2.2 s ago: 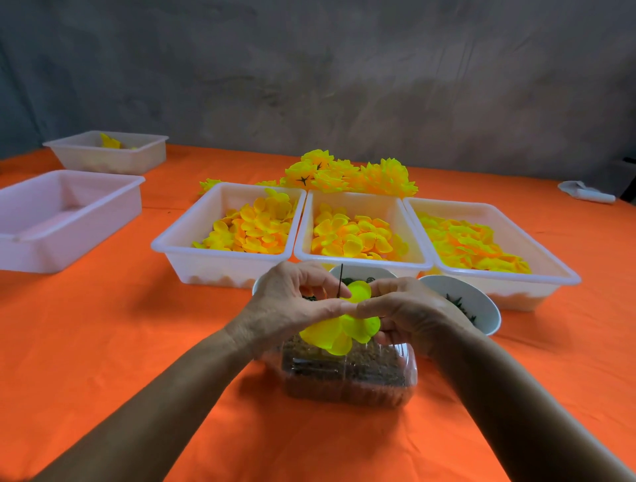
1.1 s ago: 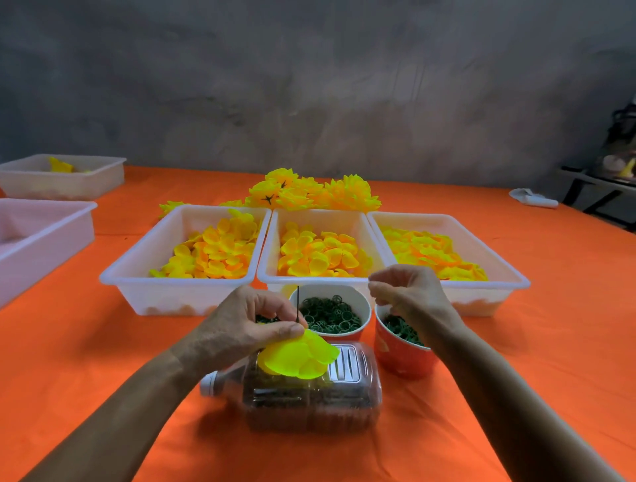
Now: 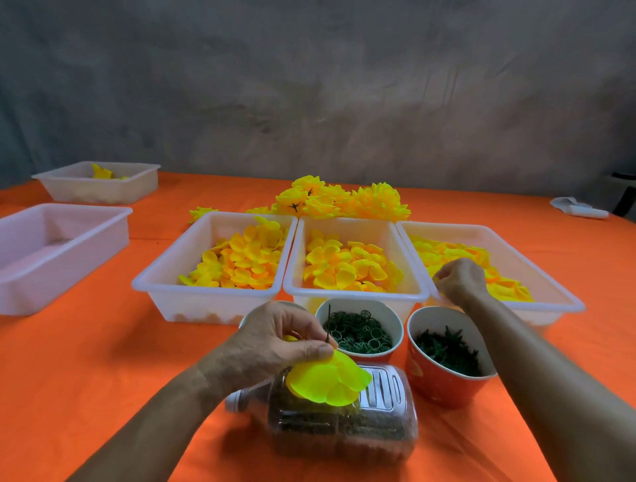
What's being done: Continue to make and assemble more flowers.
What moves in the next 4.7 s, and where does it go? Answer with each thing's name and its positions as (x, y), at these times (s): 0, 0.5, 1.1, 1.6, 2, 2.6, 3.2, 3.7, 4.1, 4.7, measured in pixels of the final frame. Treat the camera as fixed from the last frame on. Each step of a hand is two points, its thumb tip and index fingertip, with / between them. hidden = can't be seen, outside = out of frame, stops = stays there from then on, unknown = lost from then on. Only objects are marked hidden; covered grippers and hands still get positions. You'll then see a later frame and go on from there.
yellow four-lobed fabric petal: hidden (452, 271) (464, 242) (436, 245) (382, 256) (359, 269) (330, 299) (329, 301) (325, 315) (313, 336)
left hand: (334, 353)/(333, 349) (335, 354)/(330, 352) (335, 354)/(332, 354) (333, 355)/(330, 353) (334, 354)/(331, 352) (334, 355)/(331, 352) (337, 354)/(329, 347) (338, 352)/(331, 347) (338, 354)/(330, 345) (323, 351)/(324, 336)
right hand: (443, 281)/(437, 279) (451, 262)/(471, 251) (470, 236)/(477, 230) (431, 247)/(425, 233) (378, 257)/(384, 244) (355, 268)/(364, 260) (326, 309)/(334, 300) (327, 314)/(335, 307) (345, 318)/(329, 315) (353, 323)/(325, 312)

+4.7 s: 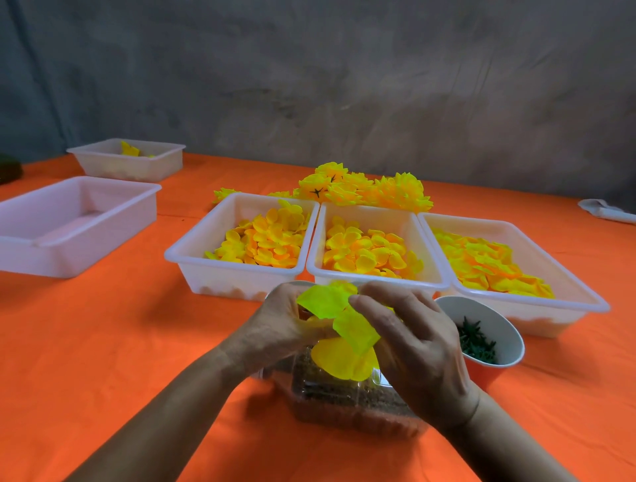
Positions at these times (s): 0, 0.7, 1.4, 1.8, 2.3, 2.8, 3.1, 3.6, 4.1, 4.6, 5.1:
yellow four-lobed fabric petal: (343, 309) (350, 309) (353, 293) (357, 281) (398, 245) (385, 258) (391, 253) (375, 250) (338, 268) (392, 251) (370, 271)
left hand: (348, 327)/(350, 313) (328, 279)/(332, 296) (331, 276)/(343, 274) (361, 326)/(359, 313) (351, 221)/(355, 235) (367, 242)/(360, 228) (366, 222)/(364, 229) (354, 257)/(365, 236) (355, 269)/(336, 238) (368, 263)/(357, 217) (367, 294)/(358, 298)
right hand: (384, 299)/(355, 288) (386, 301)/(388, 303) (370, 294)/(368, 295) (366, 282)/(368, 275) (404, 251)/(400, 249) (411, 249)/(390, 245) (417, 250)/(396, 247) (388, 266)/(381, 259) (375, 288)/(391, 267) (384, 248)/(380, 238) (367, 278)/(364, 272)

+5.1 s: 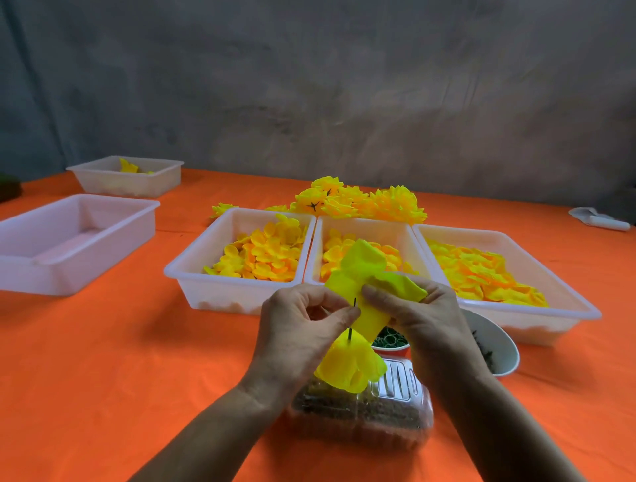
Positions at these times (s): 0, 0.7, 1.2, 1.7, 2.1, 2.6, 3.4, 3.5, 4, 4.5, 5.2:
yellow four-lobed fabric petal: (366, 285) (362, 289) (355, 298) (350, 315) (350, 317) (351, 317) (363, 312) (362, 311) (360, 317) (361, 324) (356, 337)
left hand: (363, 308)/(354, 312) (362, 312)/(355, 315) (366, 312)/(348, 303) (328, 306)/(336, 299) (322, 309)/(331, 306) (330, 313)/(334, 309) (343, 296)/(342, 292) (343, 298)/(341, 294) (341, 301)/(342, 292) (334, 309)/(335, 310) (333, 316)/(335, 313)
right hand: (363, 292)/(360, 286) (359, 297)/(356, 283) (349, 306)/(351, 289) (392, 310)/(359, 299) (388, 301)/(363, 303) (382, 318)/(362, 299) (377, 322)/(362, 296) (372, 323)/(360, 297) (372, 321)/(364, 304) (370, 328)/(366, 305) (372, 323)/(365, 307)

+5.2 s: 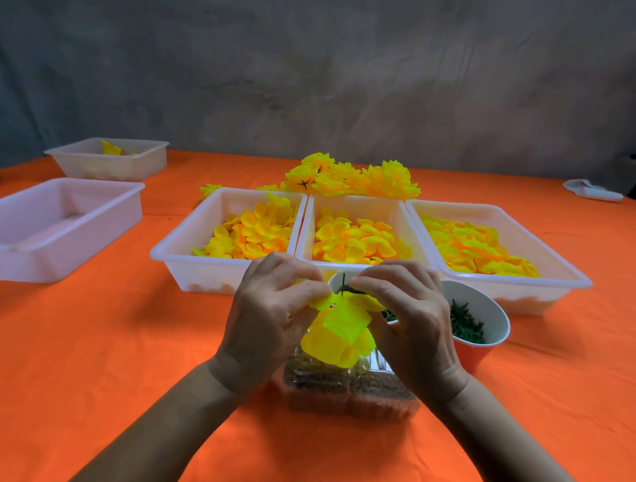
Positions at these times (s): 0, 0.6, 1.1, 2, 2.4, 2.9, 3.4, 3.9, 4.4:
yellow four-lobed fabric petal: (346, 312) (344, 319) (341, 323) (351, 327) stops
yellow four-lobed fabric petal: hidden hidden hidden hidden hidden hidden hidden (462, 234) (490, 216)
left hand: (322, 292)/(324, 288) (328, 298)/(326, 300) (320, 310)/(328, 311) (347, 315)/(338, 314) (349, 314)/(339, 312) (347, 316)/(338, 313) (349, 314)/(339, 315) stops
right hand: (362, 297)/(354, 282) (358, 291)/(350, 297) (367, 299)/(349, 304) (387, 301)/(374, 293) (446, 246)/(440, 242) (451, 259)/(458, 257) (459, 256)/(449, 250) (456, 233)/(472, 232) (503, 210)/(511, 208)

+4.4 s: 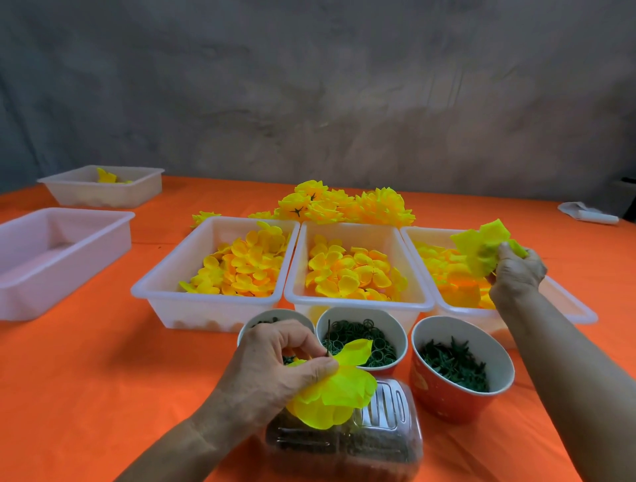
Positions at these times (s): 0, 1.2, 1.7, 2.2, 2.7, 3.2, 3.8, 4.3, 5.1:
yellow four-lobed fabric petal: (340, 377) (338, 376) (338, 384) (337, 384) (331, 390) (329, 394) (332, 388) (340, 378) (340, 380)
yellow four-lobed fabric petal: (486, 246) (366, 277) (329, 308) (326, 316) (320, 339) (320, 335) (322, 335) (353, 276) (339, 305)
left hand: (342, 362)/(328, 364) (339, 363)/(328, 369) (339, 363)/(325, 370) (339, 363)/(331, 366) (338, 357)/(337, 339) (344, 357)/(343, 325) (343, 362)/(339, 341) (339, 361)/(332, 360) (339, 363)/(330, 365)
right hand: (499, 241)/(507, 239) (373, 286)/(374, 265) (332, 308)/(339, 299) (335, 330)/(338, 317) (346, 327)/(334, 329) (360, 322)/(340, 329) (357, 320)/(340, 320) (359, 281)/(351, 276) (338, 301)/(339, 292)

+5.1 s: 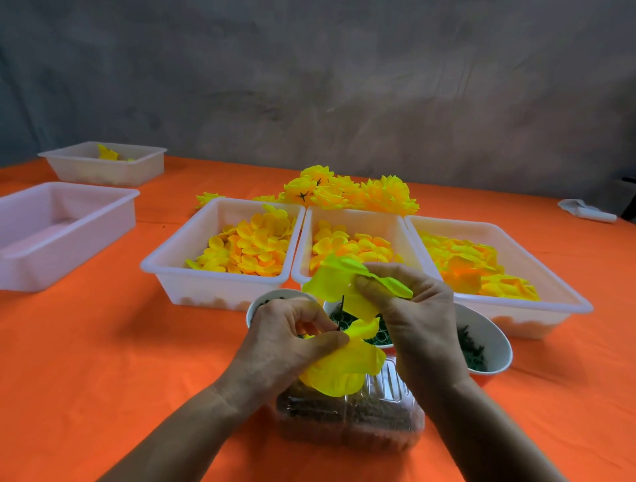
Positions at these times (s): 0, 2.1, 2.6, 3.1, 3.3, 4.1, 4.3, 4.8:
yellow four-lobed fabric petal: (353, 282) (332, 305) (340, 313) (337, 298) (337, 296) (332, 310) (333, 312) (334, 316)
left hand: (349, 338)/(342, 338) (354, 339)/(350, 318) (351, 335)/(347, 318) (347, 344)/(346, 334) (351, 338)/(353, 317) (350, 335)/(344, 334) (352, 334)/(347, 326) (347, 342)/(337, 329)
right hand: (352, 279)/(355, 269) (367, 294)/(345, 300) (373, 297)/(359, 301) (372, 302)/(352, 307) (377, 296)/(354, 300) (358, 307)/(349, 302) (359, 306)/(349, 307) (359, 314)/(348, 315)

